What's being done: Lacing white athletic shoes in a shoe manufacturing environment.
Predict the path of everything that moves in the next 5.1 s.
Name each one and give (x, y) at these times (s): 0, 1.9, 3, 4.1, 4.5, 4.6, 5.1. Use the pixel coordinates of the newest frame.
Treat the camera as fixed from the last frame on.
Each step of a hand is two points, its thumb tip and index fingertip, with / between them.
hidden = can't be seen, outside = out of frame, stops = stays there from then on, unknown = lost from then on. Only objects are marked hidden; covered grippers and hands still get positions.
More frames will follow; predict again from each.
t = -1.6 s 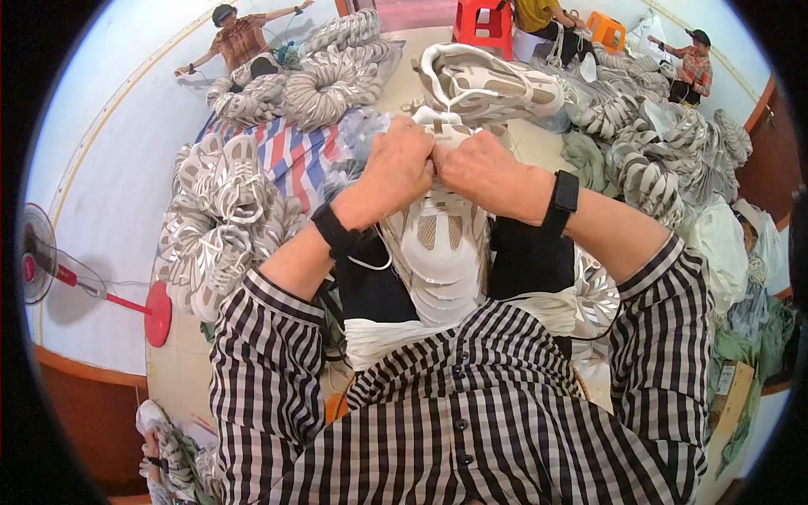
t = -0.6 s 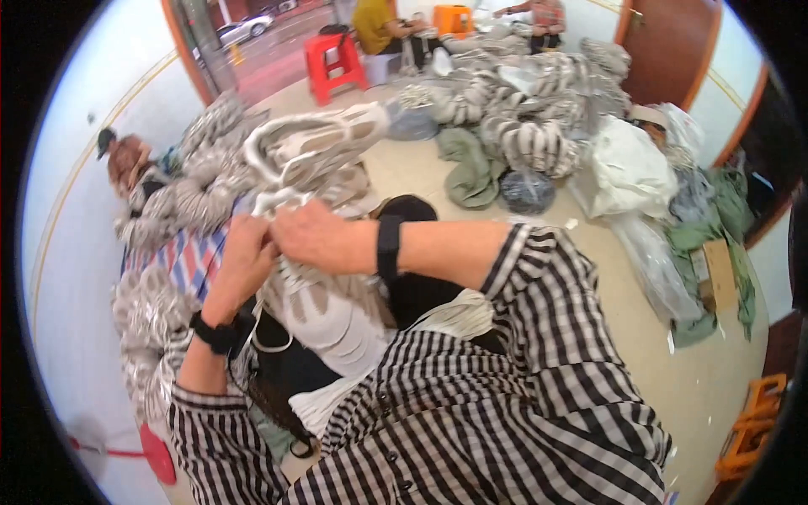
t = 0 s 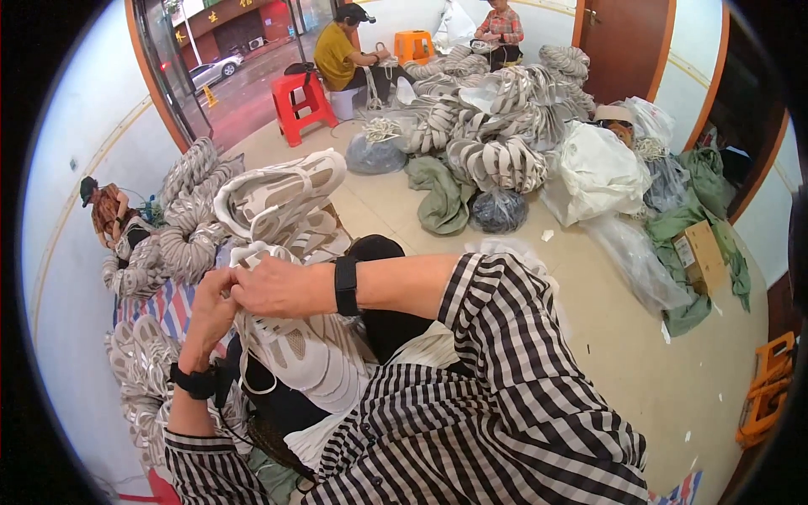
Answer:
white shoelace: (275, 326) (346, 239) (276, 305) (274, 303) (281, 298) stops
white and beige sneaker upper: (288, 331) (299, 311) (293, 313) stops
left hand: (241, 295)/(242, 283) (276, 293)/(273, 288) (232, 320)/(230, 317) (182, 366)/(181, 358) (178, 410)/(177, 410) (181, 416)/(181, 418) (185, 439)/(187, 439)
right hand: (260, 302)/(254, 290) (544, 186)/(544, 170) (358, 266)/(342, 248) (413, 226)/(408, 224) (517, 203)/(510, 199) (532, 202)/(525, 196) (498, 198)/(492, 195)

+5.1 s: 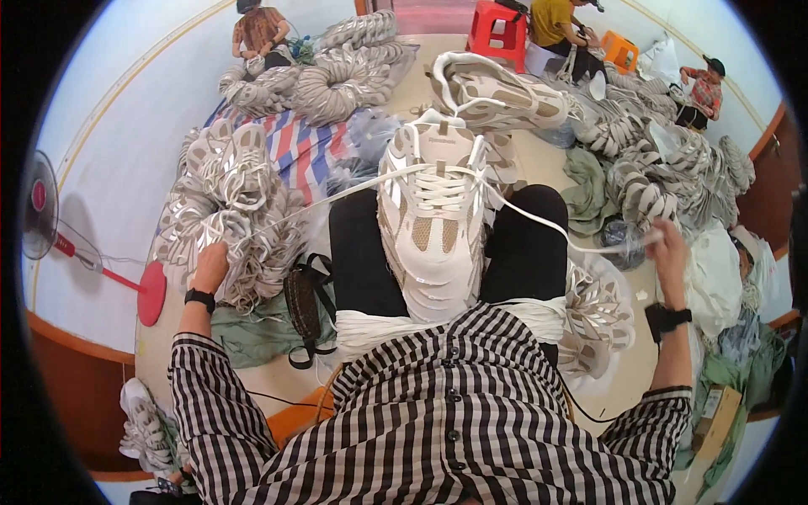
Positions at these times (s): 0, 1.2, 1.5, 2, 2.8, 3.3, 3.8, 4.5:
left hand: (222, 254)/(222, 255) (213, 275)/(213, 273) (216, 278)/(215, 276) (254, 237)/(256, 231) (402, 166)/(404, 156) (405, 165)/(410, 152) (409, 162)/(418, 147) (398, 160)/(419, 150)
right hand: (655, 237)/(651, 231) (484, 169)/(485, 161) (484, 171)/(484, 163) (482, 170)/(478, 161) (478, 167)/(481, 162) (483, 167)/(480, 158) (478, 173)/(480, 169) (477, 165)/(473, 153)

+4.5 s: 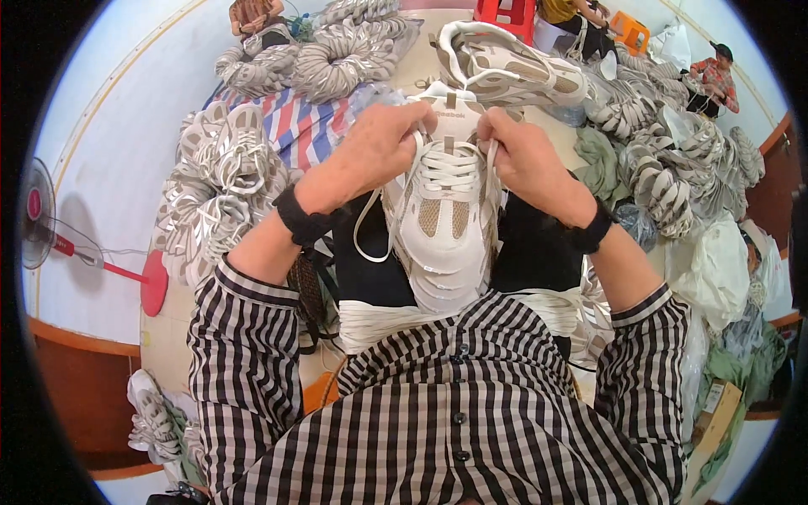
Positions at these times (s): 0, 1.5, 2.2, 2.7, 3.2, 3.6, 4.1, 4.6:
white shoelace: (448, 169) (449, 180) (437, 164) (401, 152) (450, 169) stops
white and beige sneaker upper: (446, 187) (445, 194) (417, 168) (417, 168) (417, 168) (454, 190) stops
left hand: (404, 137)/(427, 126) (422, 144)/(414, 140) (469, 252)/(479, 244) (687, 246)/(717, 197) (510, 28)/(504, 18) (425, 141)/(429, 125) (427, 134)/(424, 130) (351, 149)/(347, 148)
right hand: (492, 144)/(487, 130) (488, 149)/(487, 146) (446, 94)/(452, 92) (362, 76)/(362, 76) (510, 218)/(509, 195) (543, 153)/(541, 155) (553, 124)/(542, 131) (524, 131)/(524, 132)

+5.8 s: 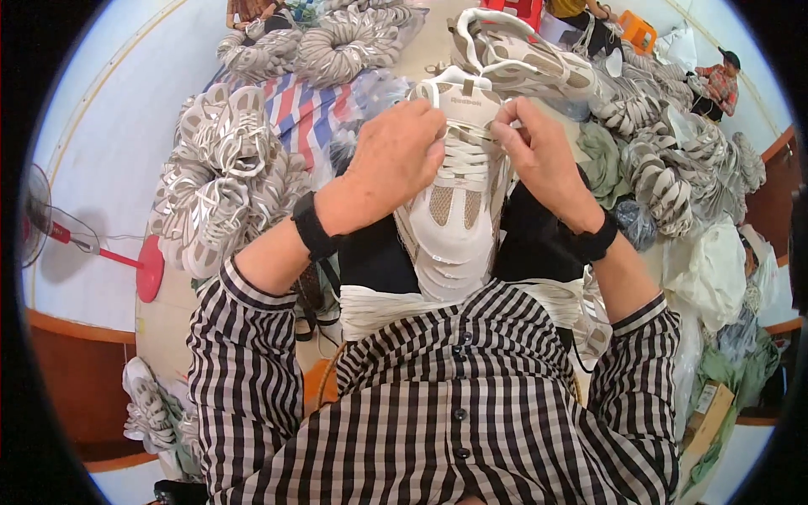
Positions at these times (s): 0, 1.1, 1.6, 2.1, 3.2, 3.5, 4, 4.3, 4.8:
left hand: (441, 145)/(434, 133) (422, 119)/(440, 104) (431, 119)/(437, 110) (382, 97)/(389, 97) (223, 180)/(222, 181) (222, 189)/(222, 190) (232, 203)/(232, 204) (252, 186)/(252, 184) (362, 131)/(363, 129)
right hand: (495, 137)/(501, 129) (639, 112)/(634, 111) (632, 154)/(633, 152) (639, 181)/(642, 188) (674, 196)/(674, 190) (625, 167)/(620, 161) (519, 130)/(514, 129) (516, 128)/(517, 133) (516, 131)/(520, 138)

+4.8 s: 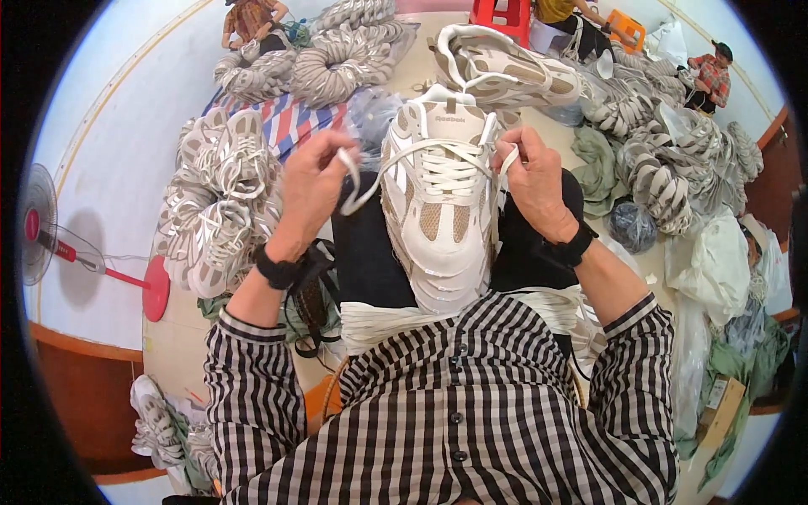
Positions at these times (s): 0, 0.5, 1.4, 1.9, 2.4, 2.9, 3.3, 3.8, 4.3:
left hand: (352, 153)/(353, 151) (406, 133)/(404, 125) (406, 138)/(404, 122) (411, 134)/(414, 115) (402, 135)/(420, 117) (409, 137)/(428, 126) (417, 134)/(416, 130) (429, 131)/(424, 126) (490, 291)/(496, 283)
right hand: (500, 143)/(505, 150) (502, 150)/(502, 146) (495, 140)/(498, 149) (493, 140)/(496, 148) (512, 144)/(509, 140) (504, 147)/(488, 131) (496, 152)/(490, 141) (482, 145)/(482, 139) (383, 91)/(390, 91)

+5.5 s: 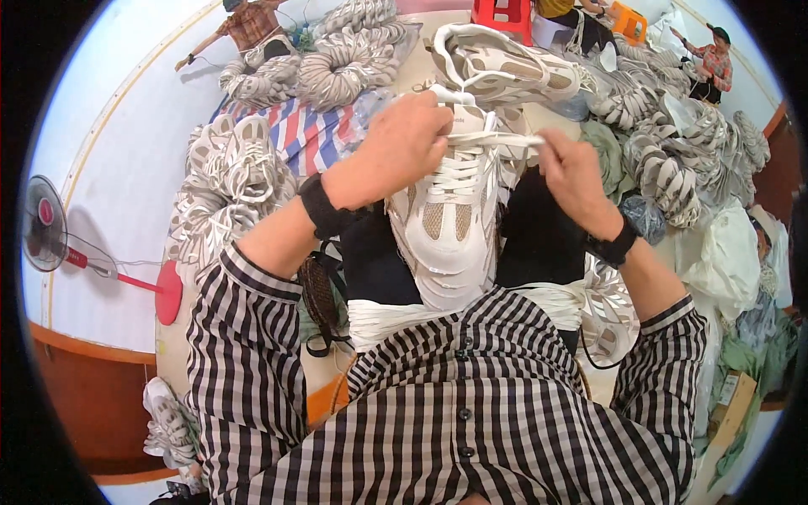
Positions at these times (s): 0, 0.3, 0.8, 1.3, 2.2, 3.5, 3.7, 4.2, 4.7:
left hand: (440, 138)/(439, 128) (433, 123)/(430, 116) (320, 128)/(313, 126) (316, 136)/(317, 130) (412, 140)/(412, 132) (419, 145)/(431, 132) (417, 135)/(430, 124) (391, 125)/(402, 106) (411, 157)/(403, 144)
right hand: (538, 148)/(534, 139) (540, 91)/(526, 99) (502, 148)/(506, 151) (493, 150)/(495, 149) (473, 125)/(478, 130) (575, 114)/(566, 108) (589, 108)/(580, 101) (530, 164)/(533, 158) (496, 159)/(503, 151)

